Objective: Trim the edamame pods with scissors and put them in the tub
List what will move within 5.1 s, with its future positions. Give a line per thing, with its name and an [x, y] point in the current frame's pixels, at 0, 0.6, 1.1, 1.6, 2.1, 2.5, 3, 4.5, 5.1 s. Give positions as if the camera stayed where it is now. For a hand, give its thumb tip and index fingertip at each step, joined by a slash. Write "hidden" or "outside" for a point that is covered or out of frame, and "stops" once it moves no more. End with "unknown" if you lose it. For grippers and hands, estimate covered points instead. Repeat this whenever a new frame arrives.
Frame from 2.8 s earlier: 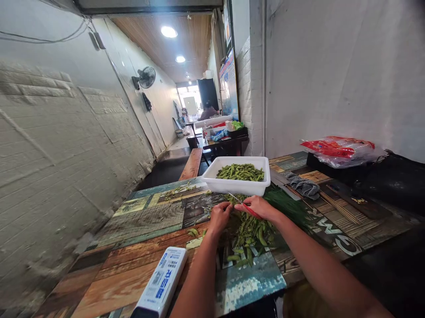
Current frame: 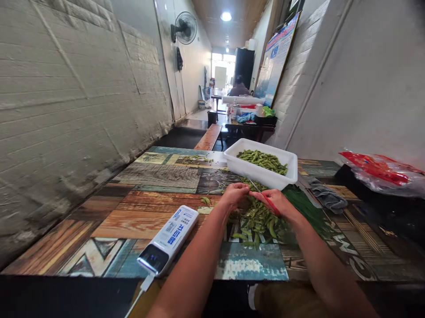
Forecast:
red-handled scissors: [265, 199] [263, 198] [266, 195] [264, 198] [263, 196] [263, 195] [265, 195] [261, 197] [279, 211]
handful of green edamame pods: [247, 192] [246, 198] [245, 194] [248, 197] [244, 191] [245, 191] [244, 191] [247, 193] [227, 186]
left hand: [252, 186]/[247, 188] [245, 196]/[247, 195] [250, 189]/[243, 191] [255, 191]/[248, 194] [248, 183]/[246, 190] [248, 182]/[247, 190] [250, 183]/[245, 191] [255, 186]/[248, 196] [228, 179]/[227, 180]

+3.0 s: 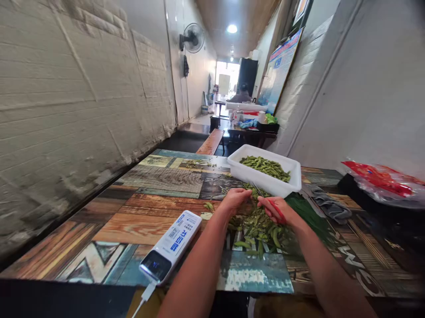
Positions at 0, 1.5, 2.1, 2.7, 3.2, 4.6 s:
red-handled scissors: [270, 202] [266, 204] [284, 219] [267, 195] [267, 196] [268, 202]
handful of green edamame pods: [250, 197] [253, 200] [232, 192] [253, 201] [252, 196] [249, 196]
left hand: [256, 190]/[250, 197] [261, 193]/[254, 202] [233, 184]/[232, 186] [257, 193]/[253, 197] [257, 191]/[251, 192] [253, 186]/[244, 189]
right hand: [257, 197]/[258, 207] [257, 199]/[259, 212] [274, 225]/[287, 232] [257, 195]/[258, 199] [256, 193]/[261, 204] [255, 195]/[265, 210]

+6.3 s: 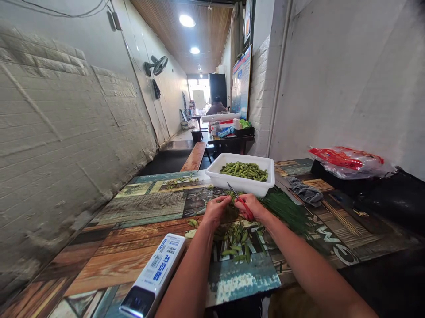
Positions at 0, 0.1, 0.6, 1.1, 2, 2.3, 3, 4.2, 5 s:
red-handled scissors: [240, 202] [240, 200] [241, 203] [241, 205] [231, 210] [235, 204] [242, 203] [240, 203] [221, 233]
handful of green edamame pods: [231, 204] [230, 206] [229, 205] [224, 203] [205, 203] [216, 204] [228, 200] [226, 202] [182, 198]
left hand: [234, 196]/[231, 199] [233, 196]/[230, 199] [233, 197]/[230, 199] [223, 192]/[220, 197] [204, 197]/[202, 198] [217, 198]/[216, 196] [233, 197]/[230, 197] [231, 194]/[227, 195] [188, 188]/[183, 188]
right hand: [233, 204]/[238, 207] [232, 202]/[240, 206] [232, 202]/[246, 211] [230, 201]/[242, 212] [229, 209]/[232, 210] [234, 203]/[234, 206] [232, 202]/[242, 208] [230, 201]/[243, 210] [222, 231]/[225, 231]

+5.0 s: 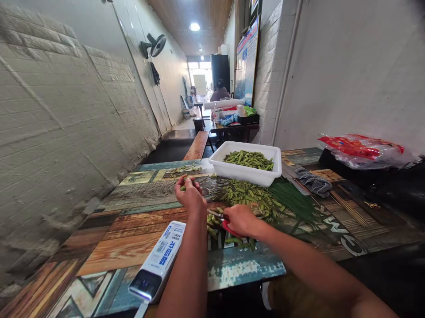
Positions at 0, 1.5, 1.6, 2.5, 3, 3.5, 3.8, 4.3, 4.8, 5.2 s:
red-handled scissors: [225, 222] [250, 193] [249, 193] [246, 192] [246, 194] [235, 206] [246, 191] [246, 191] [249, 195] [248, 195]
handful of green edamame pods: [186, 186] [231, 191] [231, 191] [229, 190] [229, 191] [206, 189] [233, 193] stops
left hand: [191, 177]/[186, 177] [231, 182]/[228, 187] [232, 182]/[228, 187] [233, 181]/[230, 184] [238, 185]/[236, 188] [204, 175]/[203, 183] [237, 186]/[232, 190] [241, 187]/[236, 191] [235, 189]/[235, 189] [236, 187]/[234, 188]
right hand: [226, 220]/[229, 219] [236, 187]/[242, 197] [236, 187]/[241, 198] [235, 188]/[245, 199] [235, 194]/[251, 200] [233, 206]/[236, 207] [242, 191]/[242, 196] [237, 190]/[246, 197] [236, 197]/[248, 203] unknown

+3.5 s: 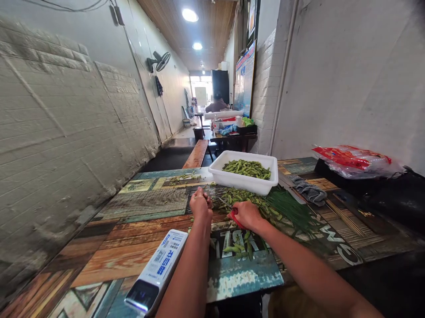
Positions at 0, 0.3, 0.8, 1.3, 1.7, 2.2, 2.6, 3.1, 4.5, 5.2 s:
red-handled scissors: [234, 215] [244, 200] [244, 200] [247, 204] [246, 203] [245, 202] [243, 203] [245, 206] [244, 201] [243, 205]
handful of green edamame pods: [205, 197] [231, 201] [230, 198] [232, 199] [231, 198] [225, 201] [227, 200] [215, 200] [228, 201] [229, 203]
left hand: [204, 184]/[202, 191] [235, 195]/[230, 199] [239, 196]/[235, 199] [233, 197]/[234, 197] [234, 195]/[233, 197] [227, 189]/[224, 193] [231, 188]/[224, 196] [216, 190]/[214, 192] [227, 188]/[223, 194] [230, 188]/[226, 195]
right hand: [231, 214]/[234, 215] [240, 200]/[240, 205] [235, 199]/[244, 205] [234, 205]/[246, 211] unknown

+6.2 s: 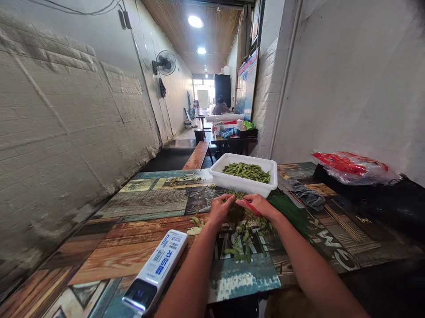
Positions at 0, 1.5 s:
right hand: [237, 202]/[250, 208] [234, 200]/[239, 205]

